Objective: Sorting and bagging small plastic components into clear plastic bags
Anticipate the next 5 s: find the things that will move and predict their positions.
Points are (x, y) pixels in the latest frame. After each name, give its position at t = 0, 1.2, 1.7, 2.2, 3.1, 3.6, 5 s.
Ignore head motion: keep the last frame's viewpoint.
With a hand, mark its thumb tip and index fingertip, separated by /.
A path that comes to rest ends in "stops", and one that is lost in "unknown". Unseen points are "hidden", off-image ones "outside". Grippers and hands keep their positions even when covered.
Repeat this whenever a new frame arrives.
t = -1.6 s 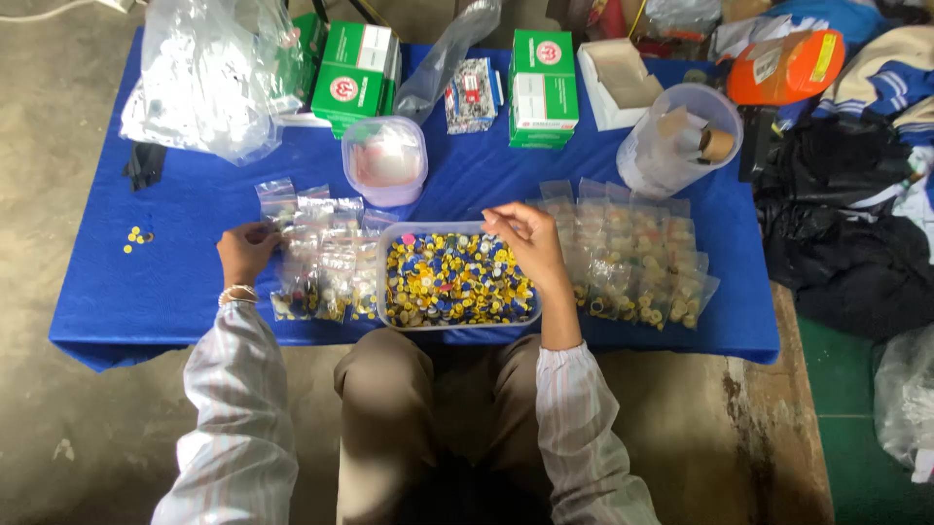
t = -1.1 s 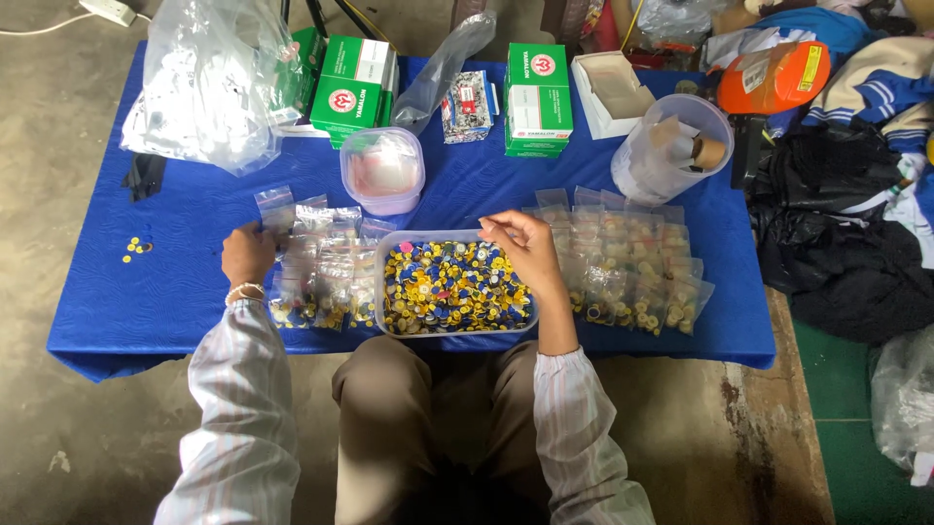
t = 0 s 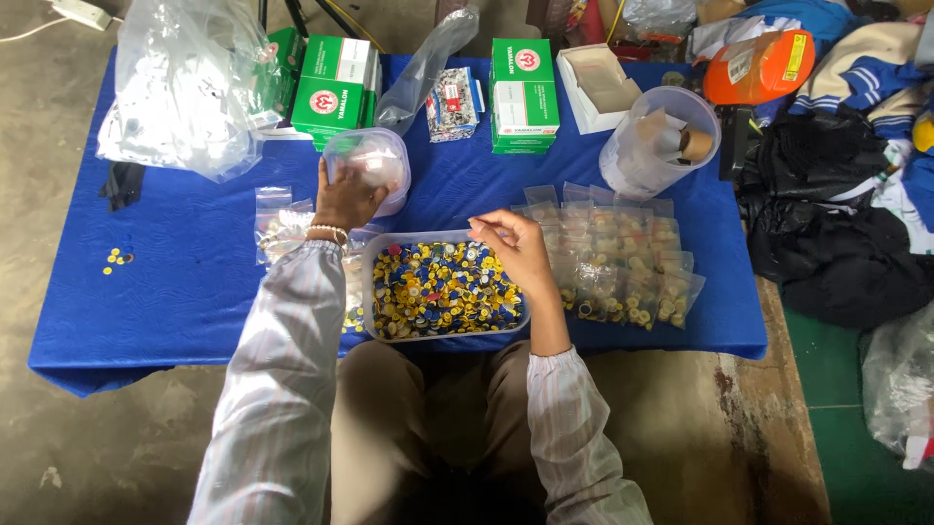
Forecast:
small clear zip bag: hidden (446, 220) (472, 249) (463, 216) (443, 230) (456, 239) (456, 245)
left hand: (390, 185)/(380, 182) (440, 231)/(418, 202) (478, 264)/(475, 255) (458, 247)/(458, 243) (452, 247)/(441, 255) (459, 260)/(460, 217) (463, 258)/(458, 232)
right hand: (475, 227)/(469, 223) (471, 237)/(464, 219) (473, 232)/(473, 216) (463, 234)/(460, 224) (465, 241)/(462, 238) (465, 246)/(463, 236) (449, 259)/(455, 238)

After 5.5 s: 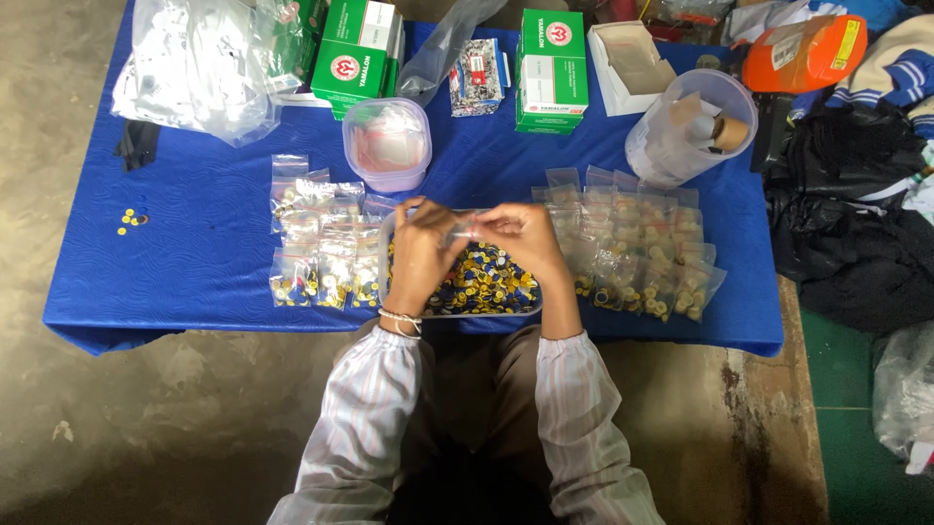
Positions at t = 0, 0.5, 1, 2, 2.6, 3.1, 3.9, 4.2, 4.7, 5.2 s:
small clear zip bag: (461, 227) (428, 212) (425, 214) (461, 233) (466, 232) (461, 230) (444, 215) (447, 214) (444, 214) (454, 227)
left hand: (470, 230)/(469, 224) (443, 212)/(431, 194) (446, 230)/(423, 205) (467, 249)/(464, 232) (472, 246)/(467, 229) (477, 233)/(469, 216) (462, 224)/(450, 198) (466, 224)/(451, 196) (464, 221)/(446, 197) (465, 234)/(458, 214)
right hand: (469, 232)/(471, 222) (443, 290)/(458, 290) (440, 279)/(438, 273) (469, 232)/(469, 222) (475, 233)/(476, 221) (479, 226)/(473, 214) (461, 293)/(460, 277) (460, 287)/(462, 277) (463, 273)/(463, 271) (488, 220)/(483, 206)

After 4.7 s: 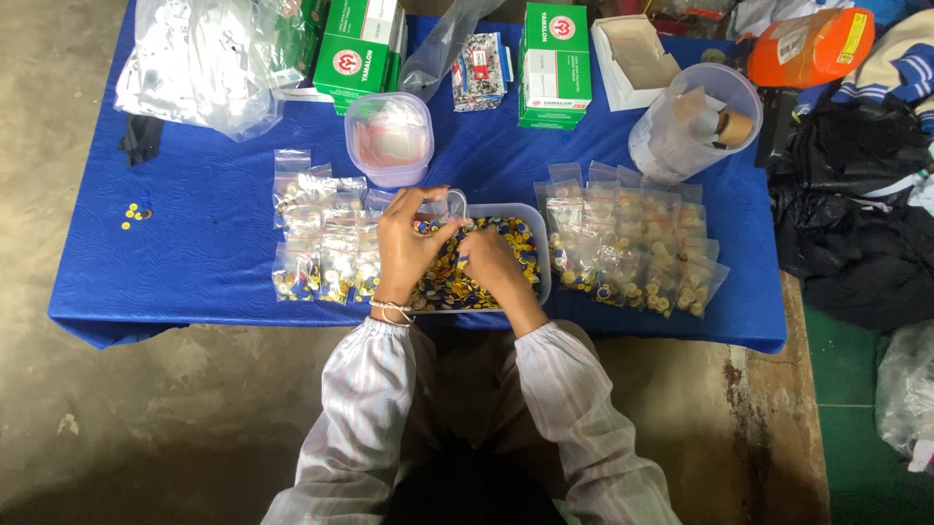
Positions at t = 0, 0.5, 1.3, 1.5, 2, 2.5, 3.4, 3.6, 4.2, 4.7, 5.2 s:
small clear zip bag: (444, 209) (454, 221) (457, 224) (457, 223) (451, 214) (439, 199) (431, 196) (431, 197) (456, 221) stops
left hand: (463, 216)/(446, 191) (465, 228)/(457, 208) (466, 240)/(461, 210) (465, 239)/(460, 209) (468, 223)/(459, 201) (460, 207)/(440, 181) (462, 203)/(436, 179) (463, 204)/(434, 177) (471, 232)/(465, 206) stops
right hand: (464, 268)/(463, 267) (488, 214)/(482, 201) (479, 226)/(471, 205) (479, 229)/(471, 205) (494, 204)/(485, 191) (449, 277)/(448, 275) (415, 278)/(423, 290) (433, 279)/(435, 280) (484, 210)/(484, 198) (485, 213)/(479, 199) (474, 219)/(470, 203)

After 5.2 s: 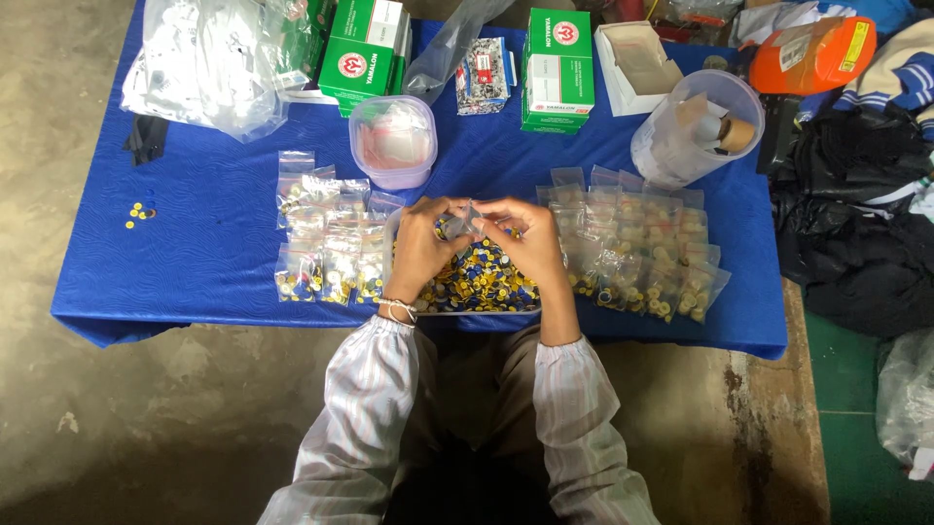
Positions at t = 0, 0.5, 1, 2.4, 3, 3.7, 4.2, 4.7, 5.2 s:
small clear zip bag: (461, 222) (450, 207) (445, 203) (448, 211) (453, 220) (459, 229) (466, 233) stops
left hand: (473, 237)/(469, 207) (474, 221)/(460, 189) (455, 211)/(447, 178) (470, 226)/(456, 190) (465, 236)/(459, 200) (467, 248)/(467, 214) (472, 252)/(474, 216) stops
right hand: (479, 221)/(474, 205) (482, 248)/(482, 240) (455, 275)/(457, 261) (487, 247)/(482, 240) (498, 238)/(492, 226) (499, 232)/(495, 215) stops

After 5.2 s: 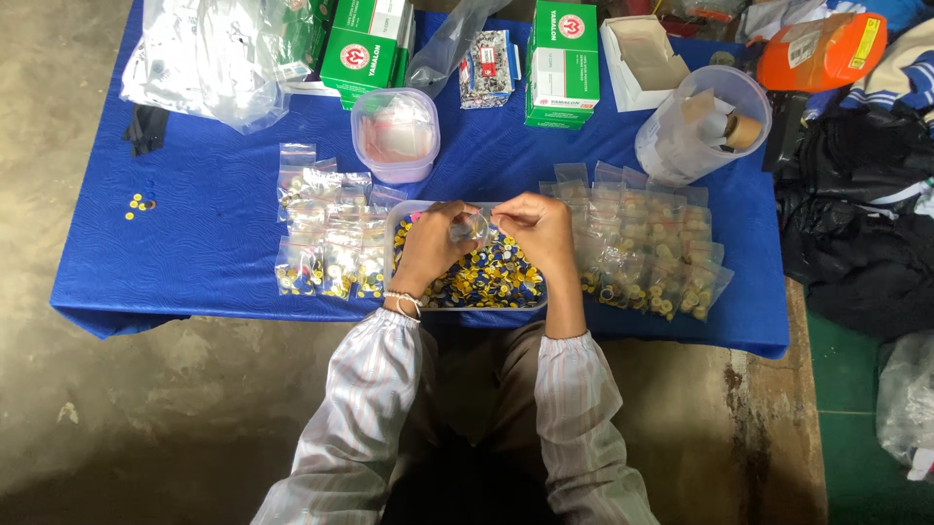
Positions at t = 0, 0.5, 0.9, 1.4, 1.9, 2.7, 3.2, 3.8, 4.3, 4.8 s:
small clear zip bag: (471, 227) (473, 225) (496, 222) (495, 219) (494, 217) (503, 219) (484, 218) (466, 210) (447, 200) (449, 200)
left hand: (475, 246)/(478, 211) (483, 243)/(480, 209) (483, 227)/(491, 218) (486, 243)/(489, 214) (481, 235)/(486, 205) (486, 235)/(494, 212) (497, 249)/(484, 184) (476, 217)/(472, 199) (469, 210)/(451, 189) (473, 214)/(454, 189)
right hand: (498, 222)/(492, 207) (494, 227)/(487, 213) (520, 211)/(507, 200) (519, 210)/(509, 197) (526, 213)/(512, 201) (531, 210)/(518, 199) (512, 219)/(503, 204) (497, 197)/(488, 200) (491, 222)/(478, 222) (457, 240)/(459, 233)

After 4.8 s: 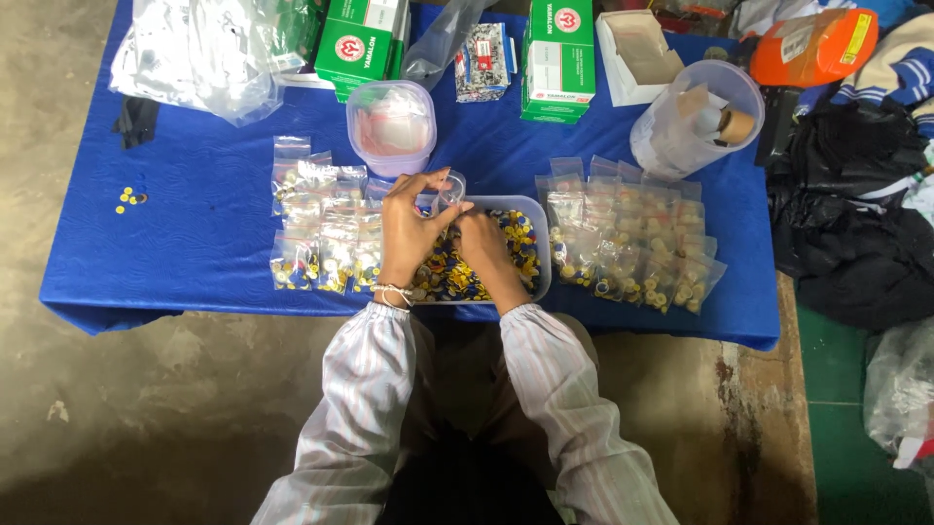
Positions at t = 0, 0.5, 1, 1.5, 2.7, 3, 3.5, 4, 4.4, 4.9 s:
small clear zip bag: (445, 191) (446, 193) (457, 208) (460, 210) (480, 195) (479, 197) (480, 197) (485, 197) (478, 206) (479, 212)
small white button: hidden (476, 213) (490, 190) (475, 193) hidden hidden hidden hidden hidden hidden
left hand: (469, 205)/(450, 180) (465, 208)/(451, 178) (470, 218)/(465, 192) (471, 225)/(468, 193) (489, 229)/(488, 219) (495, 235)/(491, 228) (490, 225)/(489, 221) (466, 209)/(477, 220) (470, 201)/(475, 200) (473, 206)/(475, 203)
right hand: (453, 233)/(454, 226) (475, 224)/(474, 214) (487, 202)/(485, 190) (477, 206)/(474, 192) (497, 191)/(493, 186) (496, 190)/(494, 183) (498, 188)/(496, 182) (503, 187)/(498, 180) (491, 198)/(486, 183) (486, 207)/(483, 204)

